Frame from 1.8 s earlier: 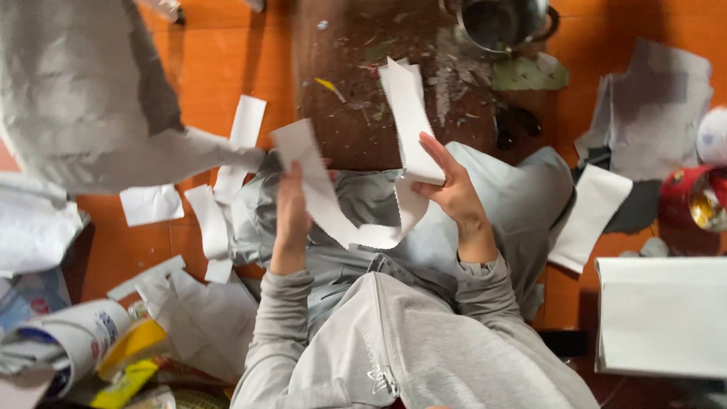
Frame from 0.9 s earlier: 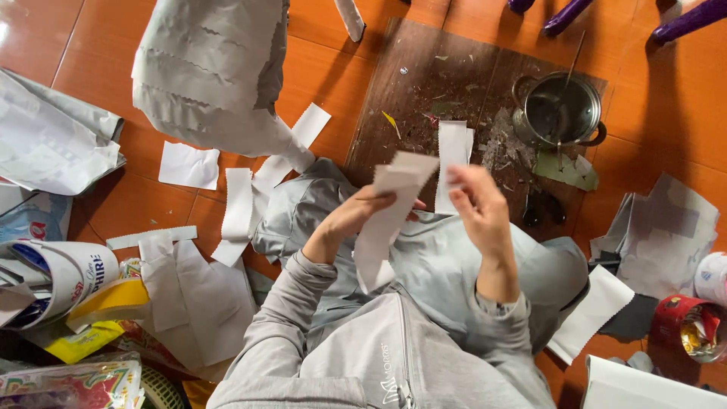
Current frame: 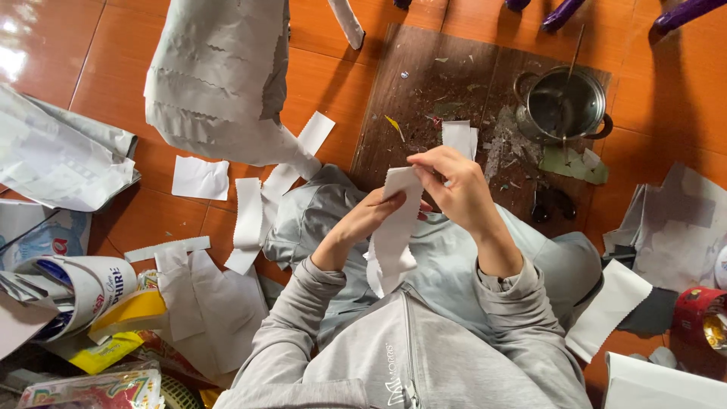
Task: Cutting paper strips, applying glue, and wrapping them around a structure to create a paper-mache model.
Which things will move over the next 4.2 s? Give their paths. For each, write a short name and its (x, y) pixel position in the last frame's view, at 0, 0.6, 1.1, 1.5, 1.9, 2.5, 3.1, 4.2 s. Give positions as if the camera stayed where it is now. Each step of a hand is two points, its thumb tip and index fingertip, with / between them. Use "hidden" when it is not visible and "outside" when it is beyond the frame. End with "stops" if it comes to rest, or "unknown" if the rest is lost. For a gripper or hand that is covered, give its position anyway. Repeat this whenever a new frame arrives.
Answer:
white paper strip with zigzag edges: (394, 227) (425, 184) (409, 171) (399, 182) (388, 174) (381, 194) (379, 210) (386, 242)
black-handled pinking shears: (550, 200) (550, 200) (550, 200) (550, 200) (550, 200) (550, 200) (559, 174) (444, 273)
left hand: (406, 198)/(425, 201) (405, 248)/(427, 232) (388, 184)/(430, 204) (390, 181)/(418, 187) (381, 170)/(410, 180) (373, 167)/(386, 164) (370, 181)/(389, 190) (404, 227)/(426, 231)
right hand: (418, 173)/(413, 158) (459, 121)/(455, 121) (454, 171)/(451, 170) (414, 237)/(407, 230) (415, 237)/(404, 227) (425, 223)/(431, 225) (552, 195)/(554, 162) (487, 289)/(429, 269)

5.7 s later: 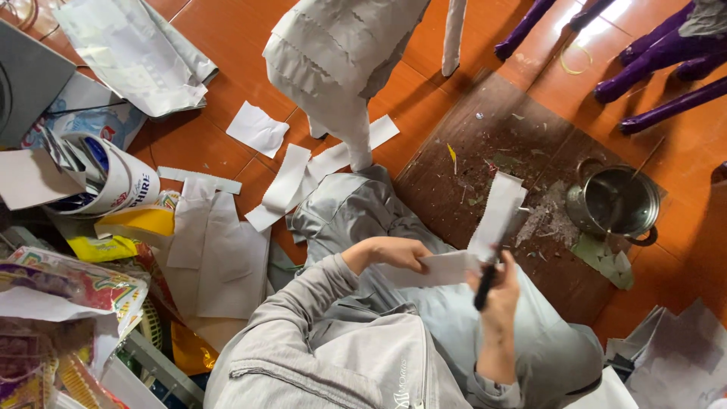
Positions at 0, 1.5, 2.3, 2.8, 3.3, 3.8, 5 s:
white paper strip with zigzag edges: (434, 270) (417, 234) (406, 223) (401, 227) (400, 222) (405, 221) (413, 222)
black-handled pinking shears: (490, 273) (467, 280) (469, 283) (457, 284) (450, 286) (455, 275) (460, 274)
left hand: (425, 272)/(434, 273) (417, 222)/(435, 224) (412, 221)/(422, 221) (406, 224)/(416, 221) (405, 214)/(418, 209) (410, 219)/(419, 216) (418, 220)/(426, 215)
right hand: (464, 275)/(491, 248) (463, 319)/(445, 274) (465, 322)/(443, 278) (450, 319)/(435, 276) (453, 315)/(439, 273) (454, 314)/(440, 267) (449, 309)/(441, 267)

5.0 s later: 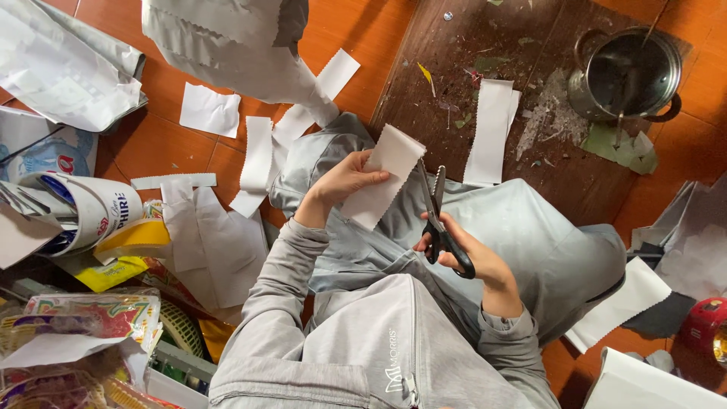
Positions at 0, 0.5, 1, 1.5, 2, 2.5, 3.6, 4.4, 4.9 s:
white paper strip with zigzag edges: (383, 177) (382, 197) (388, 203) (403, 186) (396, 187) (442, 160) (375, 96) (435, 113) (440, 111)
black-handled pinking shears: (437, 225) (442, 228) (446, 220) (544, 162) (549, 171) (578, 166) stops
thin wooden glue stick: (634, 68) (634, 68) (634, 68) (634, 68) (634, 68) (634, 68) (570, 130) (474, 120) (475, 116)
left hand: (387, 174)/(395, 165) (387, 199)/(394, 191) (399, 206)/(405, 199) (409, 187)/(413, 175) (405, 182)/(407, 177) (428, 177)/(433, 159) (352, 111)/(354, 112) (426, 128)/(421, 124) (431, 122)/(425, 125)
right hand: (439, 259)/(424, 215) (465, 259)/(412, 233) (469, 253)/(417, 231) (520, 180)/(527, 175) (537, 191)/(571, 158) (468, 142)/(470, 139) (587, 162)/(588, 155) (490, 167)/(486, 150) (479, 171)/(479, 149)

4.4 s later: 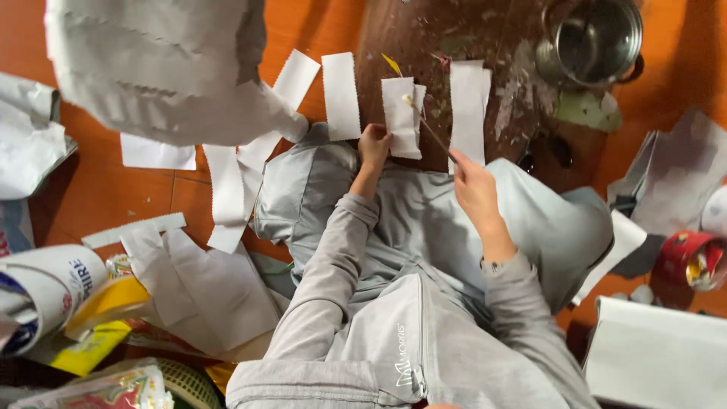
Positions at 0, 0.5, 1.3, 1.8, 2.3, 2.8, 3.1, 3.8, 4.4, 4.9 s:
white paper strip with zigzag edges: (399, 115) (403, 113) (399, 110) (400, 111) (397, 112) (400, 121) (407, 122) (400, 124) (419, 134) (452, 129)
thin wooden glue stick: (432, 131) (433, 123) (445, 166) (444, 181) (435, 111) (499, 104) (588, 85) (563, 78) (558, 156) (558, 156)
left hand: (392, 131)/(386, 127) (395, 125)/(391, 129) (393, 128)/(401, 130) (392, 130)/(398, 130) (388, 130)/(395, 133) (392, 139)/(398, 140) (393, 144)/(399, 149) (388, 146)/(393, 153) (405, 146)/(411, 157) (271, 151)/(267, 141)
right hand: (457, 165)/(451, 150) (448, 169)/(445, 148) (461, 205)/(451, 193) (456, 217)/(449, 205) (446, 160)/(434, 130) (493, 134)/(489, 121) (586, 109)/(575, 103) (553, 92)/(534, 86) (429, 159)/(424, 155) (461, 140)/(463, 136)

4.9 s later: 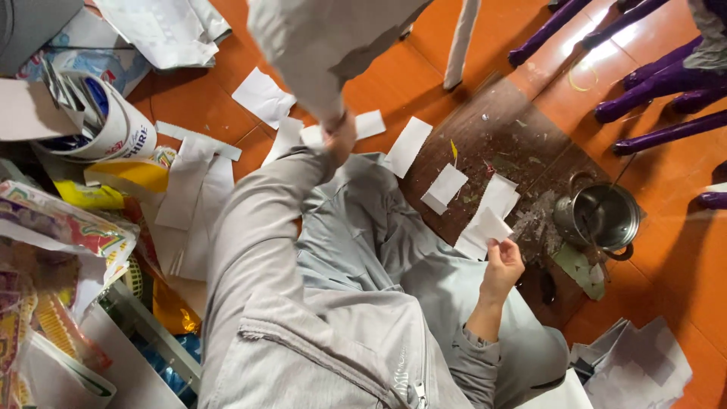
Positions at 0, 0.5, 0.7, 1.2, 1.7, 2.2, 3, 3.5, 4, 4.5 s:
white paper strip with zigzag edges: (491, 227) (437, 214) (417, 186) (377, 75) outside outside (370, 2) (380, 19) hidden hidden
white paper-mache horse: (329, 34) (283, 77) (298, 72) (298, 72) (298, 72) (298, 72) (312, 91) (326, 97) (348, 53) (344, 67)
left hand: (338, 154)/(341, 145) (326, 219)/(325, 202) (395, 207)/(412, 150) (322, 38)/(321, 29) outside outside outside outside (472, 79)/(461, 85) (575, 146)/(556, 132)
right hand: (492, 239)/(496, 238) (450, 221)/(449, 220) (426, 184)/(429, 179) (420, 105)/(425, 88) outside outside outside (415, 49)/outside (483, 105)/(509, 78) (465, 238)/(461, 244)

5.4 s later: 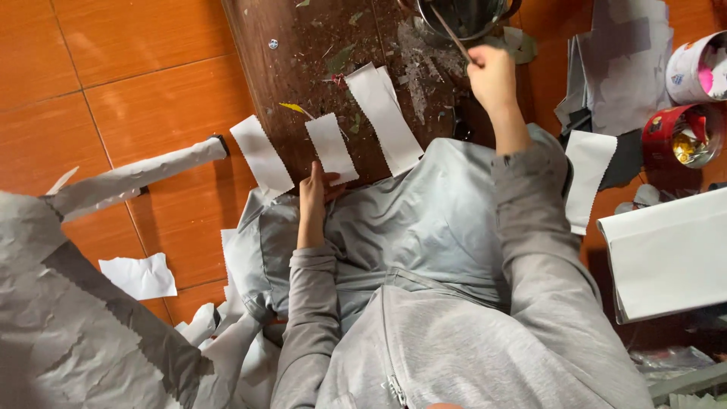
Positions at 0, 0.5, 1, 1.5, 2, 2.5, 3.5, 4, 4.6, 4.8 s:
short white paper strip with zigzag edges: (331, 149) (338, 154) (337, 153) (335, 148) (335, 150) (336, 154) (344, 188) (315, 203) (274, 276) (185, 346)
thin wooden glue stick: (451, 35) (344, 149) (349, 185) (375, 208) (319, 168) (342, 164) (428, 100) (353, 255) stops
left hand: (315, 162)/(335, 173) (350, 171)/(335, 167) (344, 174)/(350, 167) (335, 163)/(343, 164) (338, 171)/(347, 168) (341, 175)/(350, 170) (345, 185)/(354, 188) (328, 177)/(335, 174) (303, 216)/(288, 198) (227, 250)/(219, 251)
right hand: (471, 63)/(465, 53) (389, 163)/(378, 149) (398, 203)/(385, 189) (408, 218)/(405, 212) (369, 172)/(350, 156) (388, 171)/(373, 158) (467, 75)/(445, 82) (349, 191)/(343, 187) (295, 200)/(294, 198) (237, 244)/(217, 235)

